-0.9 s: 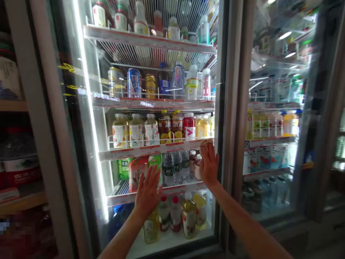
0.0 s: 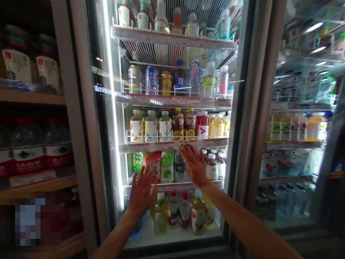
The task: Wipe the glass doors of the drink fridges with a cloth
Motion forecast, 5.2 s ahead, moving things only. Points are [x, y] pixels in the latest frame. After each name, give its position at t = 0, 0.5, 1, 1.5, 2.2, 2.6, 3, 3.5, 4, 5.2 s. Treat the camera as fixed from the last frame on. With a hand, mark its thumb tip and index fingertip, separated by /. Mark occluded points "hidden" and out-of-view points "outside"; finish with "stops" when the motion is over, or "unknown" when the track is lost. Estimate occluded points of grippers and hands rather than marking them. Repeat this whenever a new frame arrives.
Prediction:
small beige cloth: [183, 147] [168, 150] [147, 157] [120, 169] [170, 180] [184, 189] [203, 188] [231, 193] [205, 172] [198, 161]
left hand: [154, 184]/[153, 170] [141, 187]/[140, 173] [126, 185]/[123, 170] [105, 195]/[99, 179] [139, 198]/[139, 183] [167, 198]/[168, 183] [176, 201]/[179, 186] [177, 200]/[179, 185] [174, 192]/[174, 178] [169, 190]/[169, 177]
right hand: [188, 167]/[179, 157] [172, 170]/[163, 160] [153, 174]/[143, 165] [130, 182]/[118, 175] [178, 189]/[169, 183] [195, 196]/[184, 191] [210, 195]/[202, 184] [226, 203]/[228, 192] [210, 186]/[207, 176] [203, 176]/[200, 165]

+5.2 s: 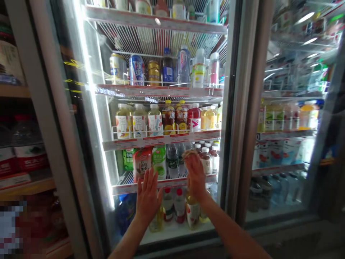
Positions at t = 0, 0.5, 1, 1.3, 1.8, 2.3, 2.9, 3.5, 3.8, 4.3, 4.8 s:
small beige cloth: [189, 155] [191, 148] [186, 145] [215, 130] [205, 127] [192, 128] [171, 140] [202, 121] [171, 136] [170, 135] [162, 131]
left hand: [159, 187]/[158, 173] [161, 167]/[157, 152] stops
right hand: [194, 170]/[191, 159] [195, 161]/[193, 150] [194, 158]/[188, 147] [207, 147]/[209, 133] [201, 145]/[201, 131] [193, 144]/[190, 131] [182, 151]/[173, 141] [196, 139]/[195, 125] [181, 147]/[170, 138] [180, 144]/[171, 134] [164, 152]/[164, 134]

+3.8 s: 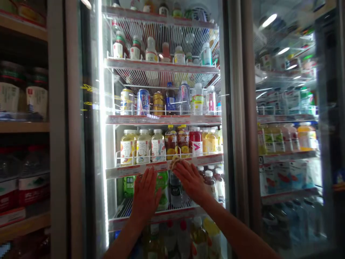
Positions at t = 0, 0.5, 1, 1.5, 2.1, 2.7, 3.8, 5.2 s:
small beige cloth: [175, 164] [174, 162] [167, 160] [122, 159] [125, 157] [128, 149] [158, 150] [132, 119]
left hand: [158, 187]/[158, 172] [155, 185]/[153, 170] [168, 181]/[168, 166] [132, 162]/[125, 146] [130, 161]/[124, 147] [140, 154]/[131, 141] [157, 152]/[156, 139] [133, 115]/[126, 103]
right hand: [185, 175]/[175, 167] [184, 172]/[175, 163] [169, 184]/[169, 164] [201, 154]/[203, 142] [201, 157]/[201, 144] [201, 157]/[201, 144] [202, 157]/[201, 146] [202, 136]/[203, 124]

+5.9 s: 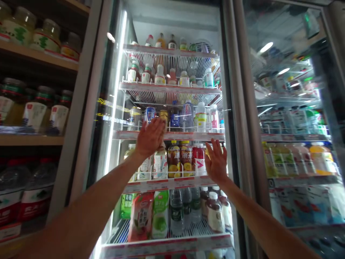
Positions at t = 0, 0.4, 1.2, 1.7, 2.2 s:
small beige cloth: [160, 138] [189, 145] [217, 192] [181, 196] [151, 184]
left hand: [160, 131]/[161, 120] [191, 134]/[197, 125] [224, 188]/[237, 183] [182, 188]/[195, 180] [156, 182]/[165, 171]
right hand: [206, 155]/[206, 142] [226, 157]/[227, 142] [246, 159]/[247, 143] [208, 168]/[207, 154] [200, 174]/[197, 160]

